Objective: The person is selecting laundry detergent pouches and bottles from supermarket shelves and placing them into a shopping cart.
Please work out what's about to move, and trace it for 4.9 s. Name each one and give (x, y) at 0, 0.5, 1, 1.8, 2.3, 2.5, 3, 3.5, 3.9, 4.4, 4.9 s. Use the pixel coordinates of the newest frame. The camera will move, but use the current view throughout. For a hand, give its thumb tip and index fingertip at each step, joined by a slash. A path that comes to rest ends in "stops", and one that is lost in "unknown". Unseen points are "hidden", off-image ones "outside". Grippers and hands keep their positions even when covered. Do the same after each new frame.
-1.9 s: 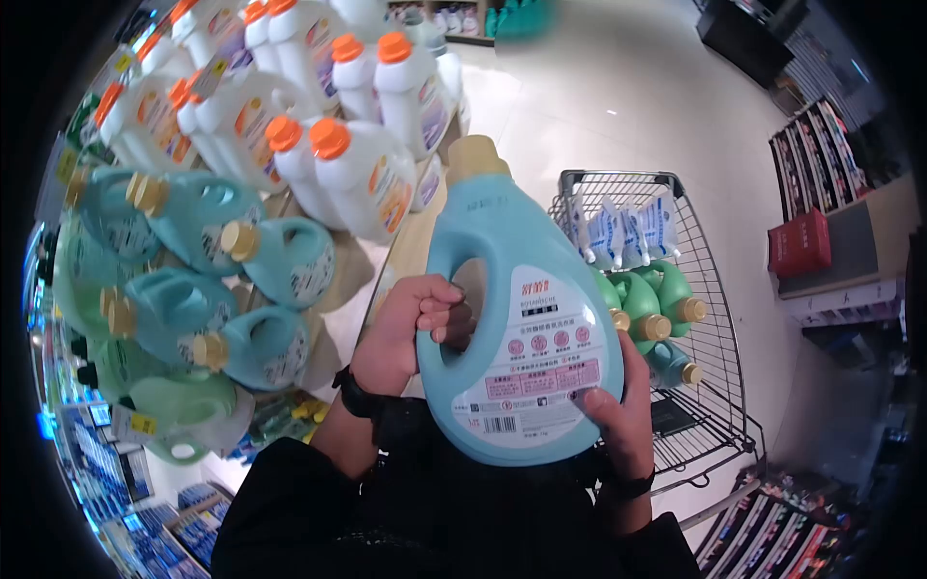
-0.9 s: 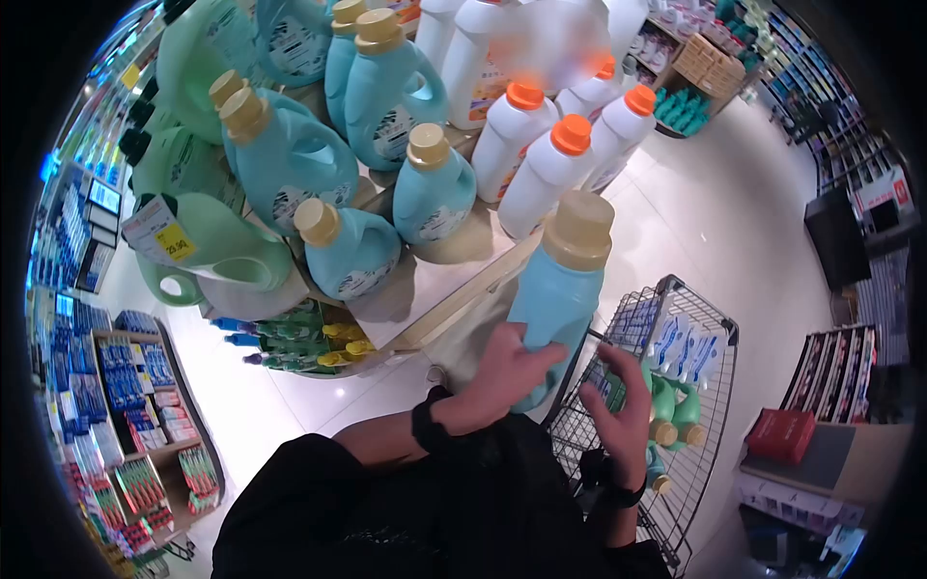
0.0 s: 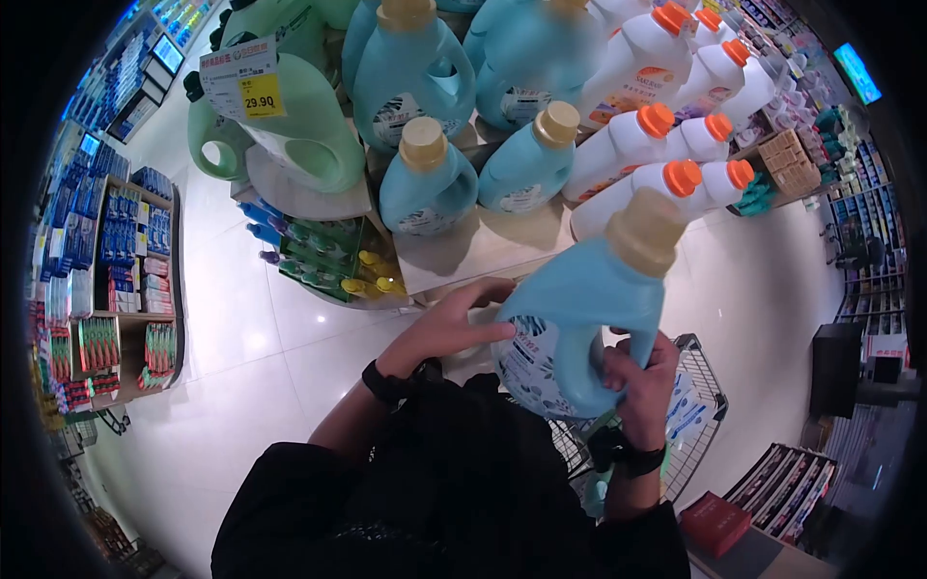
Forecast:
light blue detergent bottle with gold cap: (582, 318) (599, 313) (490, 299) (441, 233) (464, 201) stops
light blue detergent bottle with gold cap: (597, 498) (597, 498) (597, 498) (597, 498) (597, 498) (597, 498) (597, 498) (597, 498) (597, 498) (623, 473) (655, 511)
left hand: (512, 325)/(514, 287) (559, 339)/(552, 324) (467, 351)/(446, 293) (424, 278)/(402, 233) (485, 303)/(472, 300) (602, 361)/(596, 358) (662, 475)/(665, 473) (670, 477)/(677, 475) (679, 485)/(679, 486) (689, 490)/(690, 492) (739, 523)/(721, 523)
right hand: (614, 349)/(618, 327) (650, 318)/(644, 296) (508, 284)/(512, 266) (455, 230)/(466, 211) (610, 374)/(612, 372) (647, 425)/(644, 426) (654, 472)/(645, 470) (674, 482)/(669, 476) (672, 481)/(666, 472) (668, 489)/(662, 490) (718, 562)/(717, 560)

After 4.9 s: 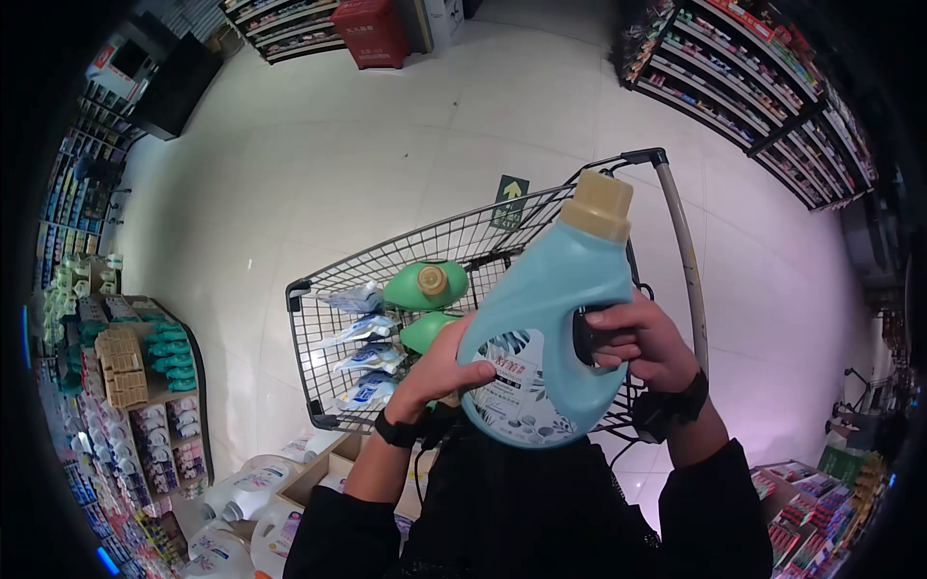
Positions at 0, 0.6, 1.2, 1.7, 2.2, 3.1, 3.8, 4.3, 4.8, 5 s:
light blue detergent bottle with gold cap: (550, 321) (499, 450) (439, 557) outside outside outside outside outside outside outside
left hand: (493, 359)/(506, 318) outside/(455, 536) outside outside outside outside outside outside outside outside
right hand: (594, 314)/(588, 308) (497, 474)/(519, 471) outside outside outside outside outside outside outside outside

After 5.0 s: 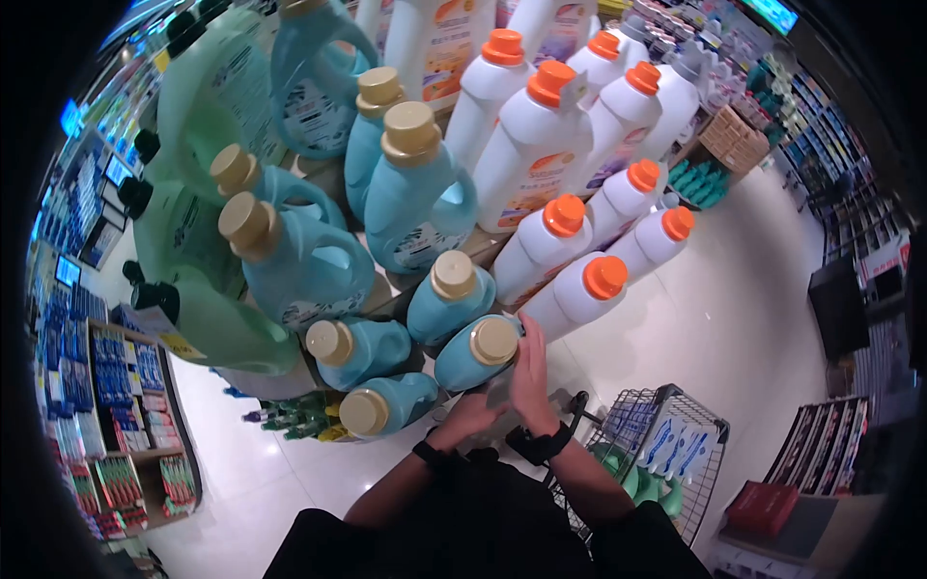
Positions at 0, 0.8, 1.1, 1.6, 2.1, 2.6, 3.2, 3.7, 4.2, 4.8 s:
light blue detergent bottle with gold cap: (475, 355) (502, 312) stops
metal wire shopping cart: (640, 470) (640, 470) (640, 470) (640, 470) outside (635, 576) (666, 535) (695, 484) (740, 418) (776, 371)
left hand: (508, 405)/(490, 377) (524, 395)/(510, 358) (557, 429)/(558, 411) outside outside outside (495, 577)/(497, 568) (551, 532)/(552, 523) (623, 476)/(623, 468) (695, 414)/(696, 405)
right hand: (522, 339)/(514, 324) (571, 469)/(575, 467) outside outside outside outside outside (638, 566)/(628, 577) (691, 515)/(681, 529) (744, 448)/(737, 467)

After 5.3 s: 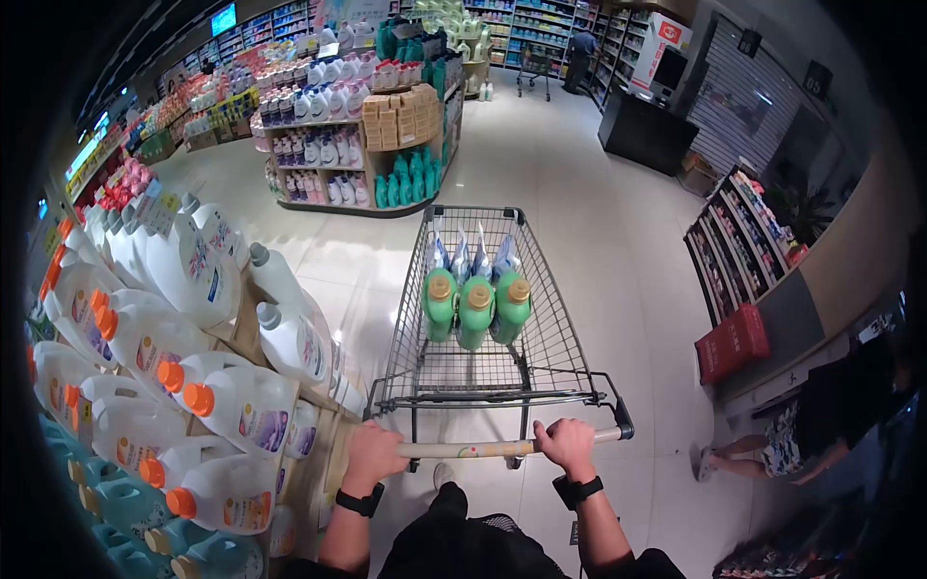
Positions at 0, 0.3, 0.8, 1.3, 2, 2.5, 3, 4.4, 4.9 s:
metal wire shopping cart: (481, 321) (489, 274) (512, 220) (519, 188) (516, 153) (520, 130) (528, 118) (523, 88) (524, 82)
left hand: (406, 459)/(400, 451) (426, 384)/(422, 381) (460, 293)/(456, 291) (483, 234)/(480, 234) (491, 176)/(488, 176) (502, 147)/(499, 148) (513, 131)/(509, 130) (516, 92)/(515, 92) (523, 87)/(522, 86)
right hand: (537, 426)/(555, 442) (552, 357)/(565, 374) (565, 275)/(574, 289) (571, 222)/(577, 235) (565, 171)/(569, 182) (563, 142)/(566, 151) (564, 126)/(567, 133) (555, 92)/(557, 96) (556, 84)/(559, 88)

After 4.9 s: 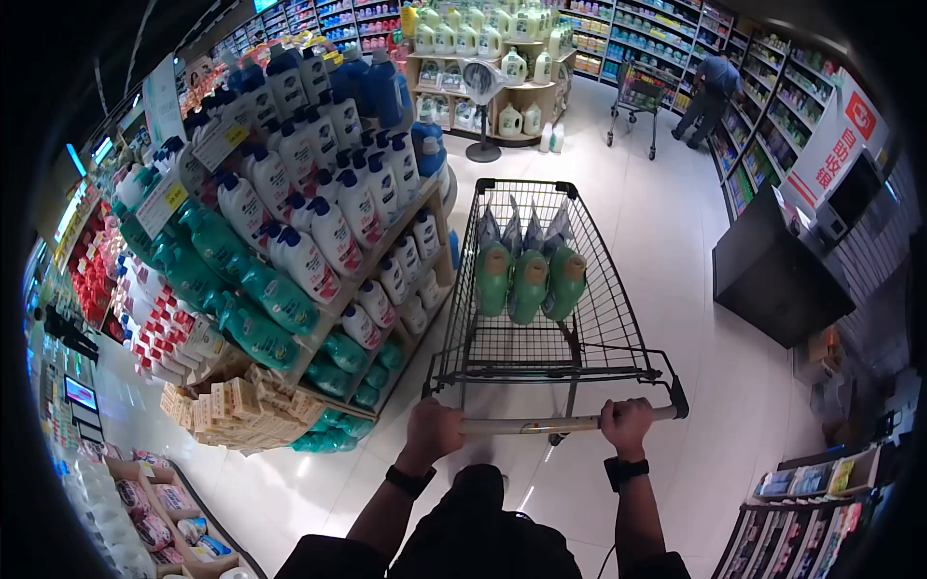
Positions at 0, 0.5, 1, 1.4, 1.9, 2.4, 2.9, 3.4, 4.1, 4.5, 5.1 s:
metal wire shopping cart: (533, 292) (562, 220) (568, 164) (576, 136) (560, 113) (530, 97) (515, 84) (499, 76) (470, 58) (454, 55) (429, 55)
left hand: (460, 431)/(458, 425) (528, 337)/(522, 336) (567, 250)/(563, 250) (584, 205)/(580, 205) (581, 165)/(578, 167) (564, 142)/(562, 143) (546, 123)/(544, 122) (530, 107)/(527, 107) (488, 88)/(484, 87) (472, 81)/(469, 79) (450, 76)/(447, 75)
right hand: (610, 400)/(612, 416) (639, 303)/(645, 317) (647, 222)/(654, 232) (642, 179)/(648, 186) (623, 147)/(629, 154) (600, 122)/(606, 127) (575, 102)/(582, 106) (552, 88)/(558, 92) (507, 67)/(512, 70) (489, 61)/(493, 64) (467, 57)/(471, 60)

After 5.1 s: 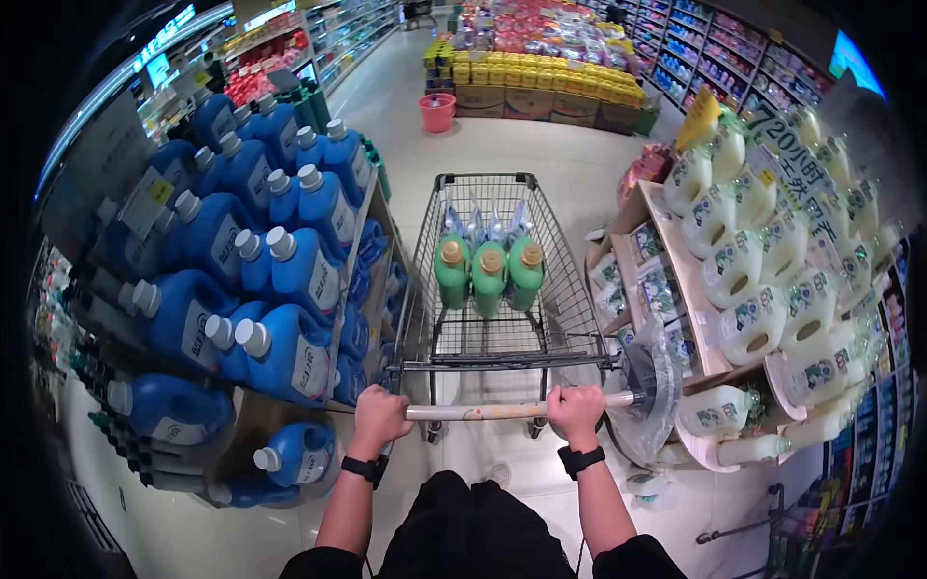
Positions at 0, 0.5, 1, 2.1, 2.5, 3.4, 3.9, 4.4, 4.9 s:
metal wire shopping cart: (492, 287) (488, 218) (485, 173) (548, 118) (542, 98) (547, 73) (569, 66) (583, 67) (591, 61)
left hand: (410, 413)/(404, 408) (427, 338)/(420, 334) (438, 277)/(433, 272) (508, 179)/(500, 174) (500, 145)/(494, 141) (484, 93)/(483, 90) (545, 85)/(540, 85) (550, 71)/(546, 71) (557, 59)/(554, 59)
right hand: (560, 387)/(563, 402) (560, 307)/(564, 320) (560, 250)/(563, 262) (586, 150)/(591, 160) (574, 128)/(579, 137) (557, 93)/(558, 98) (578, 87)/(580, 88) (586, 92)/(587, 97) (584, 79)/(585, 84)

